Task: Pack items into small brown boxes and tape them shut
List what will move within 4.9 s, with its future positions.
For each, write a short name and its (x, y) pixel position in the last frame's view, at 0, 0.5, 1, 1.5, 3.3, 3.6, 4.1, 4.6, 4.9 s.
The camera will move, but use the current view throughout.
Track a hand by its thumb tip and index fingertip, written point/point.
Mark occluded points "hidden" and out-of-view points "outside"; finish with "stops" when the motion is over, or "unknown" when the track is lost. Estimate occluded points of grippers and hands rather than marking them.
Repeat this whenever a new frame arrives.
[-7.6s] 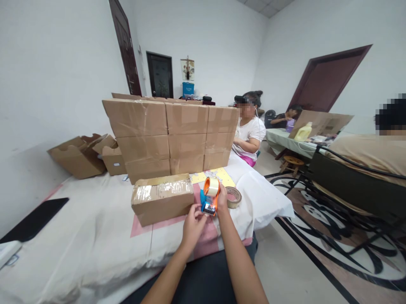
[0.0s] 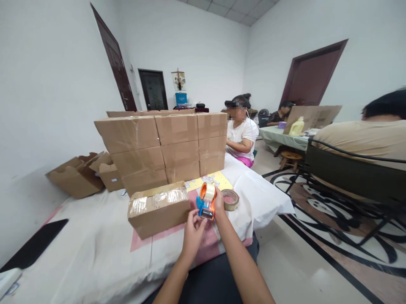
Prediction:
orange and blue tape dispenser: (207, 201) (209, 204) (201, 217) (192, 232) hidden (203, 231) (205, 229) (213, 228) (207, 224)
left hand: (205, 218)/(200, 211) (203, 218)/(195, 208) (184, 231)/(173, 227) (186, 236)/(171, 233) (191, 248)/(193, 257) (194, 244)/(194, 255) (199, 242)/(195, 254) (207, 247)/(195, 258) (198, 236)/(195, 247)
right hand: (218, 183)/(210, 185) (216, 193)/(216, 190) unknown

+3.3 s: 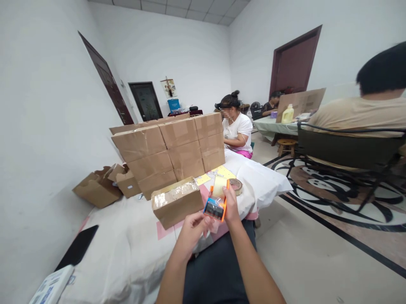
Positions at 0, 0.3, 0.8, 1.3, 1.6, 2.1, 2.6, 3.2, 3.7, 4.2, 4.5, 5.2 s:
orange and blue tape dispenser: hidden (217, 200) (217, 201) (222, 199) (218, 197) (212, 190) stops
left hand: (211, 215)/(213, 225) (212, 213)/(214, 224) (216, 211)/(215, 223) (223, 218)/(215, 228) (214, 213)/(213, 222) (195, 208)/(194, 218) (192, 208)/(195, 215) (176, 205)/(176, 211) (163, 200)/(159, 189) (174, 204)/(174, 194) (176, 206)/(176, 196) (146, 198)/(147, 198)

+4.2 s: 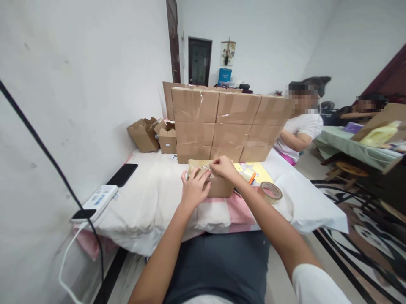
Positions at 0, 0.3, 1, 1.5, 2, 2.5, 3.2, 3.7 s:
small brown taped cardboard box: (211, 180) (211, 179) (210, 176) (210, 176) (210, 176) (210, 176) (210, 176) (200, 176)
left hand: (208, 182)/(211, 172) (209, 184)/(211, 174) (184, 163)/(184, 163) (174, 156)/(173, 158) (174, 156)/(173, 162) (174, 157)/(174, 163) (174, 157)/(174, 162) (171, 158)/(171, 163)
right hand: (211, 164)/(212, 169) (210, 167)/(212, 171) (239, 174)/(236, 172) (237, 188)/(236, 192) (255, 162)/(255, 165) (243, 162)/(242, 163) (236, 175)/(235, 175) (232, 183)/(229, 181)

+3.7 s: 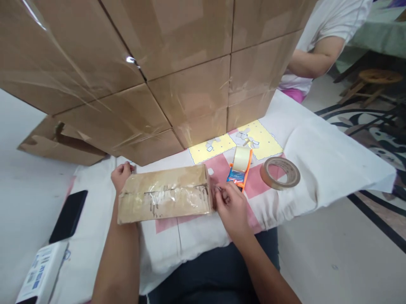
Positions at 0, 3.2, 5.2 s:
small brown taped cardboard box: (166, 194) (164, 219) (173, 236)
left hand: (128, 164)/(133, 168) (123, 172)/(125, 167) (137, 194)/(152, 187)
right hand: (219, 190)/(214, 189) (214, 211)/(205, 201) (218, 209)/(209, 200)

